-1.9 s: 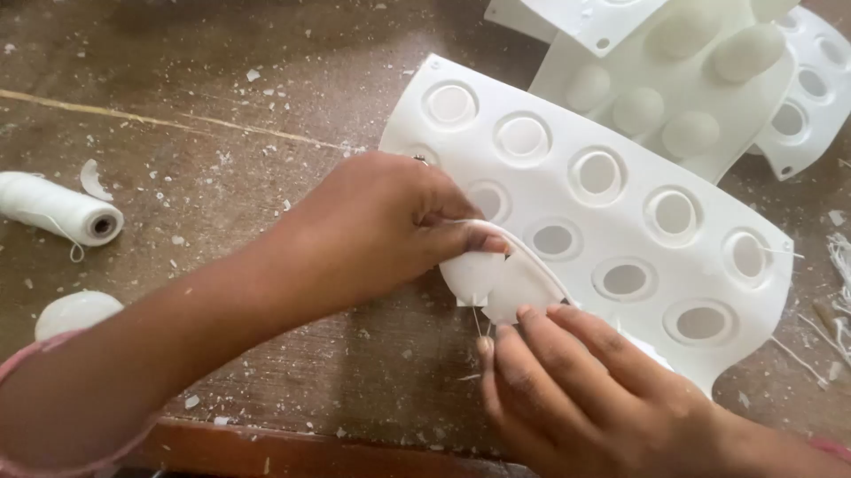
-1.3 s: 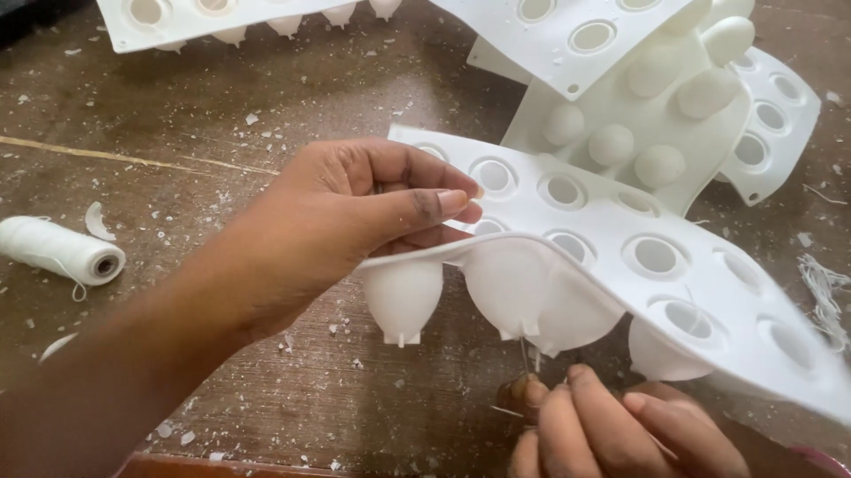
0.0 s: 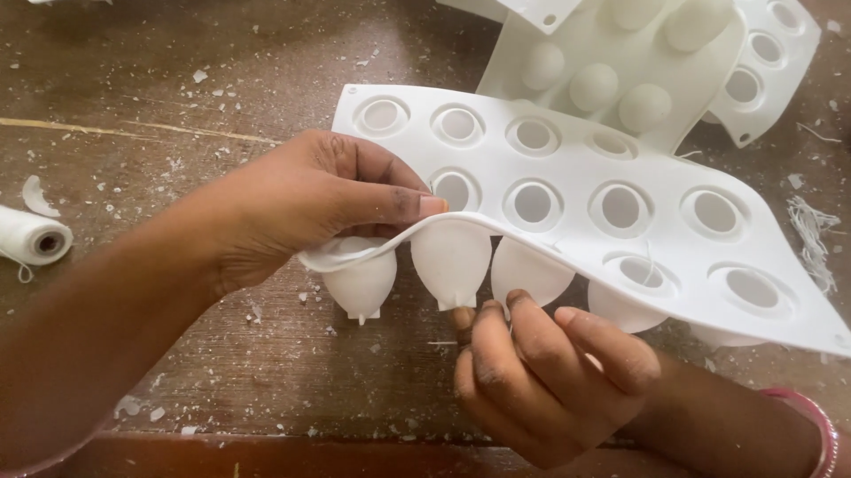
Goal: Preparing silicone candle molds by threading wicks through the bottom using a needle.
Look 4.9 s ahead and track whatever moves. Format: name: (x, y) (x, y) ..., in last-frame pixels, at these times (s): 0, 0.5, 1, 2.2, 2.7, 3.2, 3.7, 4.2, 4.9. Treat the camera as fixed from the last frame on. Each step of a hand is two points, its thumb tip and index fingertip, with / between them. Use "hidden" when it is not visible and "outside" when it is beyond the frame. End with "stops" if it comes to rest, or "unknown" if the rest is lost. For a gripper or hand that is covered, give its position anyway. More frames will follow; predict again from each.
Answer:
white silicone candle mold: (569, 216) (520, 218) (541, 224) (548, 250) (549, 253) (548, 242) (546, 242) (546, 243) (539, 239)
long metal needle: (440, 194) (453, 274) (490, 262) (530, 221) (543, 216) (534, 277) stops
short white wick: (444, 343) (477, 344) hidden (473, 378) (438, 371) (439, 367) (439, 363) hidden hidden
left hand: (426, 210)/(430, 217) (452, 268)/(445, 254) (480, 278)/(468, 269) (474, 281)/(469, 263) (445, 342)/(457, 329) (457, 333)/(441, 315) (418, 318)/(415, 309) (424, 305)/(433, 284) (429, 309)/(425, 301)
right hand: (479, 304)/(499, 343) (528, 286)/(529, 259) (486, 289)/(471, 270) (548, 204)/(532, 225) (582, 177)/(562, 201) (534, 283)/(500, 264) (536, 271)/(500, 264) (540, 270)/(502, 264) (535, 276)/(495, 267)

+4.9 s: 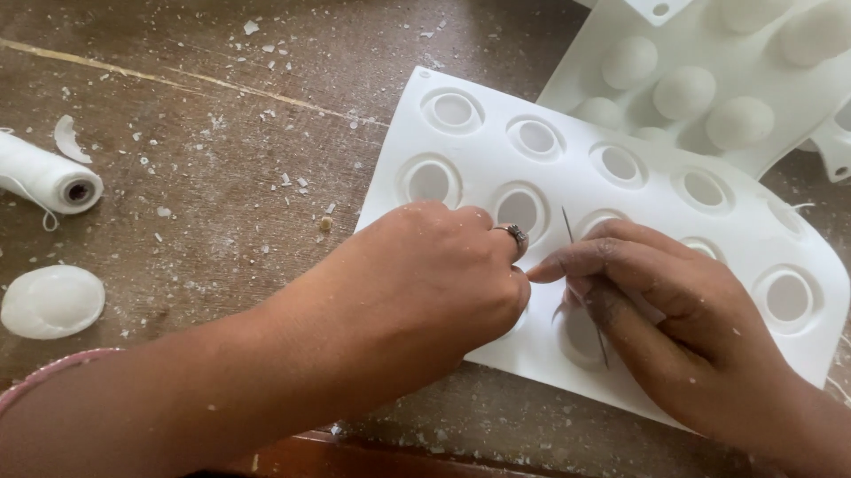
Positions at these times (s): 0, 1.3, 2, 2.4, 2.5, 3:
short white wick: hidden hidden hidden (464, 270) (471, 299) (476, 297)
left hand: (465, 307)/(461, 297) (440, 317)/(460, 295) (490, 326)/(456, 288) (500, 312)/(476, 284) (501, 306)/(477, 275) (505, 290)/(470, 269)

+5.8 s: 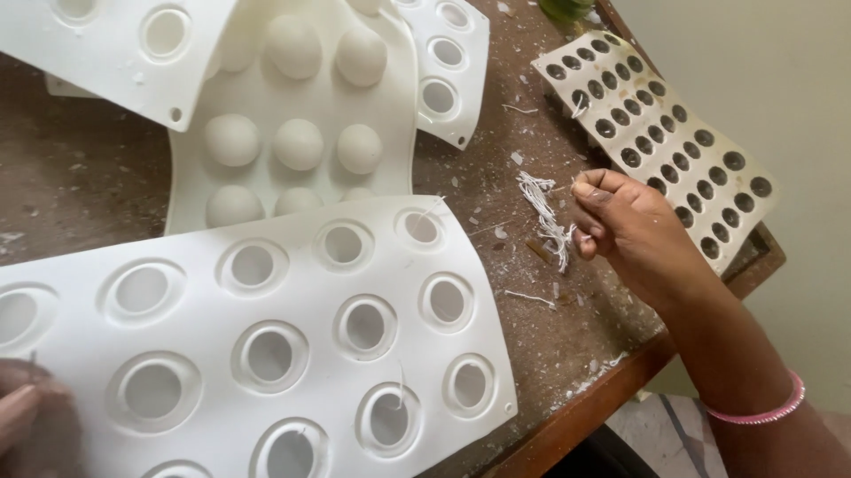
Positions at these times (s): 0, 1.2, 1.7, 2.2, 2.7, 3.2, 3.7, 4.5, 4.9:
long metal needle: hidden outside outside outside outside outside outside outside (201, 463)
short white wick: (576, 199) (235, 467) (226, 460) (225, 448) (263, 433) (261, 454) (258, 448) (309, 428) (289, 362)
right hand: (583, 185)/(574, 196) (283, 448)/(265, 390) (605, 236)/(594, 222) (277, 450)/(242, 369) (316, 400)/(298, 387) (310, 416)/(291, 396) (316, 430)/(295, 403) (315, 419)/(301, 398) (318, 371)/(300, 356)

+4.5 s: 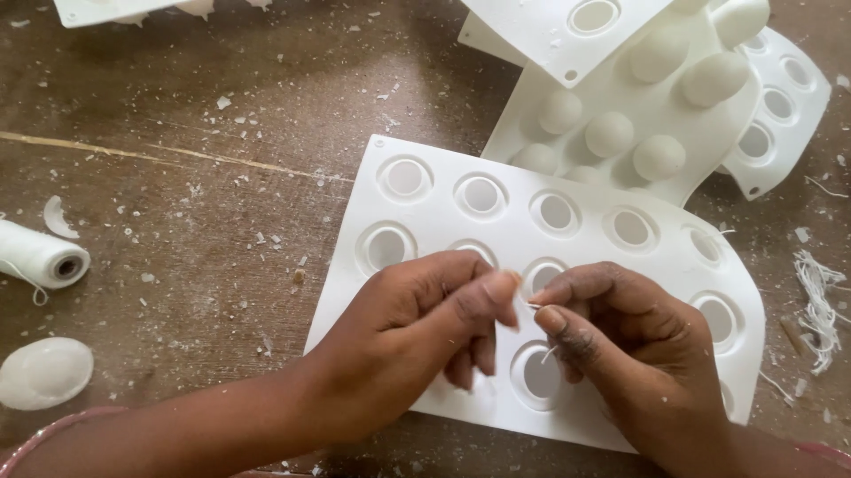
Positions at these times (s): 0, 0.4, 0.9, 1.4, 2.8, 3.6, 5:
long metal needle: (472, 339) (500, 302) (527, 313) (504, 341) (510, 348) (513, 348) (495, 269)
short white wick: (543, 332) (562, 270) (547, 287) (546, 281) (541, 291) (545, 289) (523, 303)
left hand: (493, 285)/(499, 333) (464, 266)/(532, 265) (513, 329)/(539, 301) (516, 314)/(523, 311) (524, 323)/(529, 320) (525, 324)/(530, 324) (498, 287)/(510, 282)
right hand: (553, 327)/(543, 307) (588, 285)/(570, 270) (571, 303)/(559, 285) (571, 294)/(557, 281) (563, 301)/(550, 296) (565, 296)/(552, 292) (547, 316)/(540, 305)

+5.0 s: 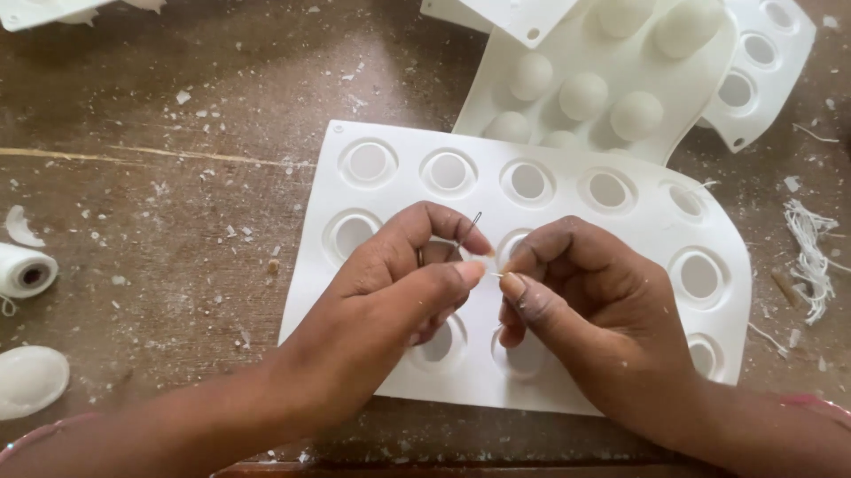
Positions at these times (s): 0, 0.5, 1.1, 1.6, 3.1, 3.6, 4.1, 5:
long metal needle: (463, 242) (452, 253) (426, 267) hidden (505, 311) (506, 312) (506, 313) (492, 313)
short white wick: (497, 275) (515, 279) (492, 286) (481, 285) (535, 267) (527, 270) (521, 266) (519, 272)
left hand: (465, 260)/(481, 254) (482, 273)/(475, 290) (462, 280)/(463, 312) (457, 278)/(462, 291) (509, 319)/(508, 307) (507, 317)/(508, 308) (506, 317)/(508, 308) (495, 269)/(494, 258)
right hand: (522, 286)/(515, 275) (510, 301)/(512, 283) (509, 312)/(507, 289) (508, 306)/(502, 282) (560, 281)/(551, 267) (549, 282)/(541, 272) (540, 280)/(532, 266) (517, 295)/(498, 280)

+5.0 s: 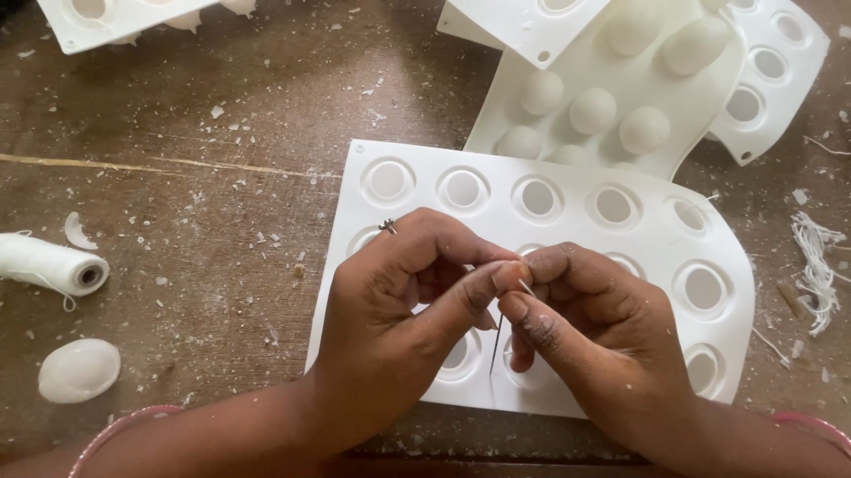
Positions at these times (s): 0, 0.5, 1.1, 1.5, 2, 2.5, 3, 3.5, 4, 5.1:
white silicone candle mold: (535, 274) (535, 274) (544, 278) (534, 267) (527, 267) (528, 269) (531, 269) (553, 294) (551, 296) (570, 304)
long metal needle: (499, 325) (521, 315) (505, 293) (410, 240) (392, 234) (390, 234) (388, 219) (371, 202) (499, 315) (567, 236)
short white wick: (525, 285) (519, 266) (584, 319) (456, 294) hidden hidden hidden hidden hidden (481, 316)
left hand: (502, 284)/(501, 273) (472, 261)/(472, 259) (393, 194)/(383, 185) (384, 174)/(387, 167) (384, 179)/(385, 169) (382, 180)/(383, 166) (386, 183)/(384, 170) (443, 288)/(440, 294) (493, 376)/(469, 368) (480, 385)/(480, 372)
right hand: (524, 307)/(505, 291) (539, 300)/(528, 284) (549, 312)/(546, 286) (451, 281)/(442, 249) (436, 286)/(418, 258) (431, 290)/(410, 255) (422, 262)/(406, 232) (543, 324)/(548, 310) (524, 331)/(481, 286) (694, 127)/(656, 127)

